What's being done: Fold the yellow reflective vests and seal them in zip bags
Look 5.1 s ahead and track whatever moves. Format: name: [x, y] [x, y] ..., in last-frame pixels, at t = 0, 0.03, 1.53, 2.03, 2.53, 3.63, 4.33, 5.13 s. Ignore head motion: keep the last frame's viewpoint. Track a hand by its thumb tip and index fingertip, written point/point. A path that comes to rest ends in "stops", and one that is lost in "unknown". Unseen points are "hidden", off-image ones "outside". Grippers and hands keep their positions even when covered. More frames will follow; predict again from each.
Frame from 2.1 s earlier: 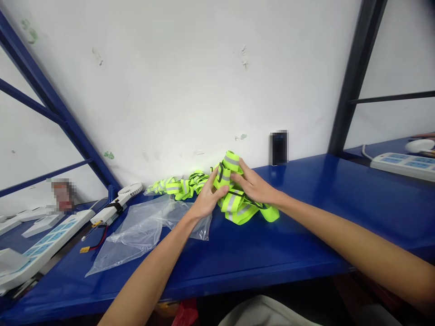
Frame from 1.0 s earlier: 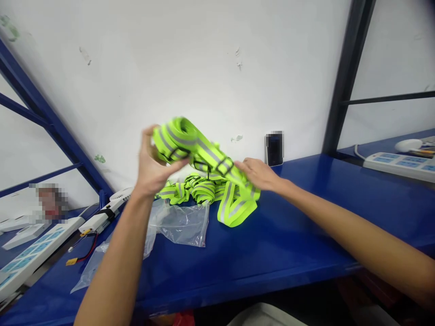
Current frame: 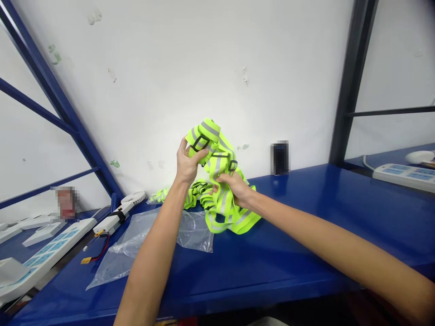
yellow reflective strap vest: [217, 165] [218, 167] [248, 157] [218, 157] [214, 177] [220, 186] stops
left hand: [209, 148]/[198, 134] [210, 149]/[199, 136] [250, 162]/[243, 148] [229, 165]/[222, 155] unknown
right hand: [214, 181]/[216, 178] [214, 183]/[216, 180] [240, 142]/[242, 156] [234, 144]/[219, 146] [210, 182]/[214, 163] [212, 194]/[220, 174] unknown

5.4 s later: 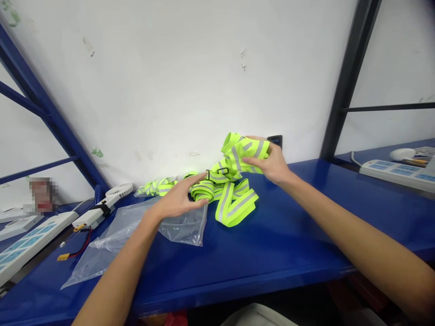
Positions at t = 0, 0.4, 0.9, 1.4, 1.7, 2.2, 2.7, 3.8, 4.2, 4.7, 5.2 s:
yellow reflective strap vest: [243, 154] [229, 183] [225, 204] [224, 213] [225, 210] [221, 223] [223, 232] [227, 229] [225, 229] [231, 220] [232, 229]
clear plastic zip bag: [182, 225] [188, 224] [185, 221] [191, 229] [196, 232] [188, 233] [186, 238] [188, 238] [189, 232] [196, 222] [200, 223]
left hand: [210, 204]/[212, 177] [203, 246]/[211, 201] [209, 219]/[210, 199] [213, 231]/[219, 191] [222, 228]/[224, 191] [211, 240]/[223, 208] [208, 250]/[221, 216] [220, 252]/[229, 194] [215, 217]/[218, 197] [221, 234]/[217, 212] [224, 230]/[217, 217]
right hand: [243, 164]/[244, 143] [237, 194]/[223, 179] [239, 205]/[221, 198] [238, 215]/[217, 211] [236, 215]/[216, 205] [228, 224]/[214, 227] [230, 254]/[220, 254] [231, 228]/[225, 228] [230, 228]/[227, 230] [233, 223]/[226, 223] [254, 240]/[224, 236]

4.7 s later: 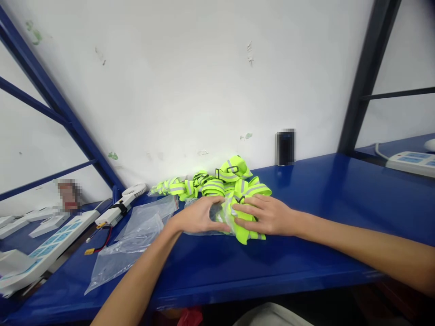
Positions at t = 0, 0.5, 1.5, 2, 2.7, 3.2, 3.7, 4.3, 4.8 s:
yellow reflective strap vest: [241, 219] [243, 228] [228, 191] [229, 180] [227, 176] [226, 178] [225, 183] [228, 183] [236, 207]
clear plastic zip bag: [207, 222] [211, 222] [196, 213] [193, 200] [205, 199] [210, 217] [210, 222] [216, 219] [217, 229]
left hand: [232, 233]/[227, 211] [234, 229]/[227, 216] [220, 196]/[218, 186] [217, 200]/[209, 185] [219, 190]/[211, 182] [221, 187]/[217, 177] [223, 192]/[224, 182] [226, 199]/[223, 183] [239, 229]/[232, 201]
right hand: [243, 222]/[237, 222] [266, 240]/[234, 235] [236, 204]/[226, 154] [231, 202]/[224, 190] [238, 194]/[224, 175] [230, 194]/[238, 141] [225, 181]/[222, 152] [231, 191]/[229, 179] [236, 220]/[232, 220]

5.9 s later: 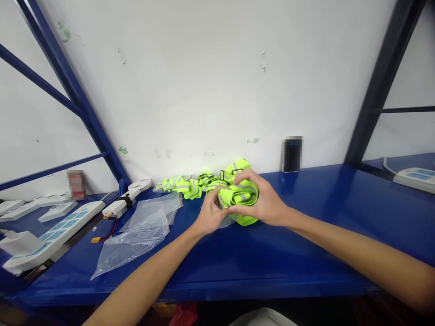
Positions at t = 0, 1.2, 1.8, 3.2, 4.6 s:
yellow reflective strap vest: [238, 197] [241, 199] [235, 196] [233, 206] [234, 210]
clear plastic zip bag: [224, 217] [226, 226] [217, 213] [215, 202] [214, 201]
left hand: [240, 208]/[231, 196] [246, 212]/[233, 194] [240, 209]/[227, 184] [237, 213]/[236, 202] [233, 214]/[235, 199]
right hand: [232, 205]/[235, 186] [239, 198]/[231, 179] [233, 208]/[227, 175] [242, 212]/[228, 206] [246, 201]/[238, 202]

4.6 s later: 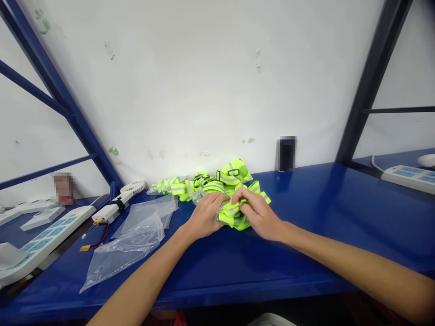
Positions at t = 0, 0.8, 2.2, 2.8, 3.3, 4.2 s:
yellow reflective strap vest: [230, 212] [224, 218] [222, 221] [215, 210] [215, 202] [218, 203]
clear plastic zip bag: [209, 204] [211, 212] [205, 213] [208, 207] [212, 202] [216, 202]
left hand: [229, 216]/[231, 201] [224, 226]/[227, 205] [229, 219]/[238, 209] [227, 214]/[225, 199] [220, 206]/[220, 187] [213, 194]/[219, 189]
right hand: [242, 203]/[233, 205] [238, 227]/[222, 228] [218, 244]/[226, 233] [228, 218]/[215, 212] [229, 208]/[230, 208] [237, 198]/[224, 188]

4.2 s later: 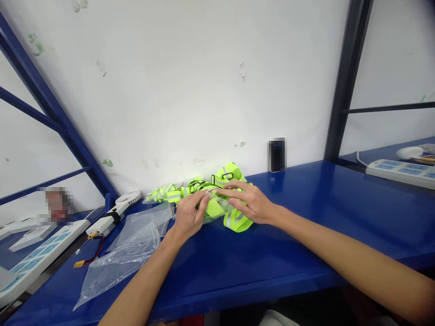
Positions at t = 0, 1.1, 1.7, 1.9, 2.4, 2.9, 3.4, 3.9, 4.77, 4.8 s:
left hand: [207, 198]/[213, 193] [218, 207]/[220, 201] [209, 204]/[217, 196] [216, 205]/[224, 198] [216, 196]/[216, 202] [211, 197]/[212, 201] [213, 196]/[215, 192] [215, 195]/[216, 195] [216, 198]/[219, 200] [216, 198]/[219, 201]
right hand: [231, 201]/[218, 192] [232, 199]/[223, 196] [225, 201]/[226, 202] [228, 198]/[231, 199] [235, 206]/[237, 208] [226, 199]/[218, 190] [220, 206]/[221, 210] [218, 206]/[215, 202] [220, 203]/[221, 204] [220, 203]/[221, 205]

